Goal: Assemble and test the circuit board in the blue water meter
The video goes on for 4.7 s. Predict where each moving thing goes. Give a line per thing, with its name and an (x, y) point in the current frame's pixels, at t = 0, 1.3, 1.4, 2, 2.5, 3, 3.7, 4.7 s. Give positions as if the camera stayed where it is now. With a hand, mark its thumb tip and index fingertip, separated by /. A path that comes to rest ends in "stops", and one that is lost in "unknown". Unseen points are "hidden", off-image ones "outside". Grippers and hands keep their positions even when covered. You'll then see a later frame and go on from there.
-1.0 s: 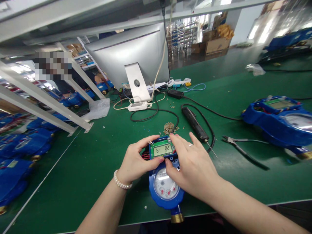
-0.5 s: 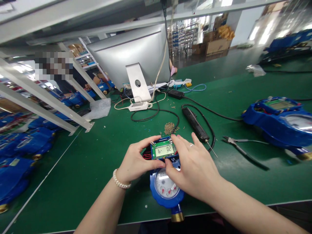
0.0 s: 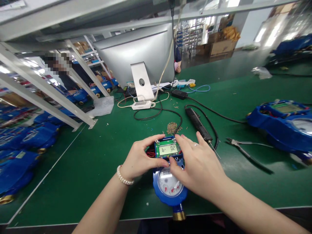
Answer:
right hand: (173, 157)/(175, 137) (174, 158)/(175, 136) (173, 157)/(176, 136) (173, 156)/(174, 136) (175, 208)/(176, 229) (154, 201)/(160, 213) (155, 203)/(159, 215) (150, 207)/(160, 218)

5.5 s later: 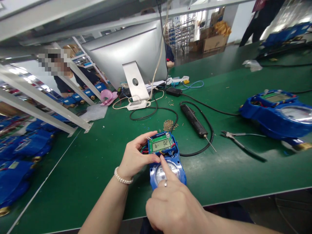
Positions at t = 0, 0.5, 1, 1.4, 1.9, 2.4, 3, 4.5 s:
green circuit board with LCD display: (161, 144) (161, 144) (161, 144) (160, 144) (160, 145) (160, 144) (163, 143) (155, 139)
left hand: (162, 159)/(156, 133) (162, 160)/(156, 133) (162, 157)/(156, 134) (161, 152)/(155, 133) (161, 153)/(155, 134) (161, 152)/(155, 134) (166, 150)/(158, 132) (160, 145)/(148, 130)
right hand: (146, 202)/(158, 219) (147, 198)/(155, 213) (150, 206)/(157, 218) (156, 214)/(159, 219) (138, 206)/(153, 214) (150, 206)/(159, 214) (169, 153)/(170, 154) (165, 174)/(158, 152)

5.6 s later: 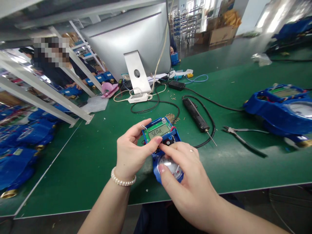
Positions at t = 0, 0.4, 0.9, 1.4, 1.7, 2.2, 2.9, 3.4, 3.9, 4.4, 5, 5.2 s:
green circuit board with LCD display: (158, 131) (158, 131) (160, 136) (162, 135) (161, 136) (163, 135) (165, 130) (164, 131) (164, 133) (166, 134) (167, 133) (168, 130)
left hand: (161, 138)/(150, 121) (160, 140)/(149, 122) (160, 149)/(148, 122) (164, 153)/(151, 121) (166, 148)/(155, 123) (170, 147)/(151, 121) (156, 155)/(144, 130) (154, 145)/(150, 134) (152, 142)/(151, 135) (149, 142)/(155, 144) (156, 140)/(153, 144) (155, 142)/(155, 143)
right hand: (164, 165)/(158, 149) (168, 149)/(165, 146) (174, 144)/(174, 129) (165, 147)/(160, 114) (166, 145)/(160, 113) (163, 141)/(158, 115) (159, 140)/(157, 125) (158, 143)/(156, 125) (158, 148)/(155, 127) (160, 148)/(155, 125) (163, 149)/(156, 125) (162, 143)/(158, 122)

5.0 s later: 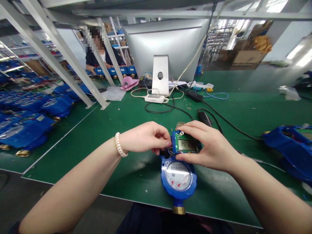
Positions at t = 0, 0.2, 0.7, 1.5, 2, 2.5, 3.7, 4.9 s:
green circuit board with LCD display: (186, 143) (186, 139) (183, 140) (180, 142) (180, 144) (180, 145) (179, 147) (177, 147)
left hand: (173, 146)/(168, 149) (172, 148)/(170, 149) (177, 149)/(164, 147) (171, 144)/(167, 145) (165, 149)/(164, 145) (163, 148)/(162, 147) (173, 153)/(175, 138) (168, 152)/(187, 153)
right hand: (178, 157)/(176, 132) (178, 151)/(177, 129) (176, 151)/(175, 131) (175, 154)/(172, 134) (174, 154)/(172, 135) (173, 154)/(173, 137) (205, 134)/(189, 127) (194, 153)/(190, 139)

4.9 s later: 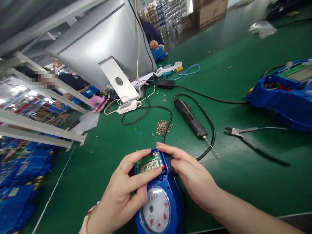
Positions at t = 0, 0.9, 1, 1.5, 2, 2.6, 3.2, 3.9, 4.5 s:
right hand: (172, 162)/(159, 149) (170, 166)/(165, 169) (171, 165)/(166, 169) (173, 174)/(167, 163) (174, 175)/(167, 171) (171, 177)/(161, 170) (171, 167)/(167, 172) (169, 168)/(163, 166) (170, 171)/(164, 170)

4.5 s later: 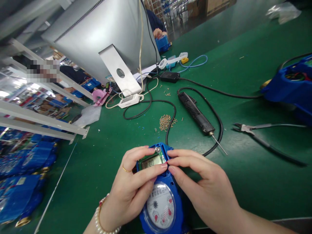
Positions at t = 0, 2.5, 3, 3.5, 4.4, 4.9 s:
left hand: (148, 173)/(165, 168) (155, 177)/(166, 175) unknown

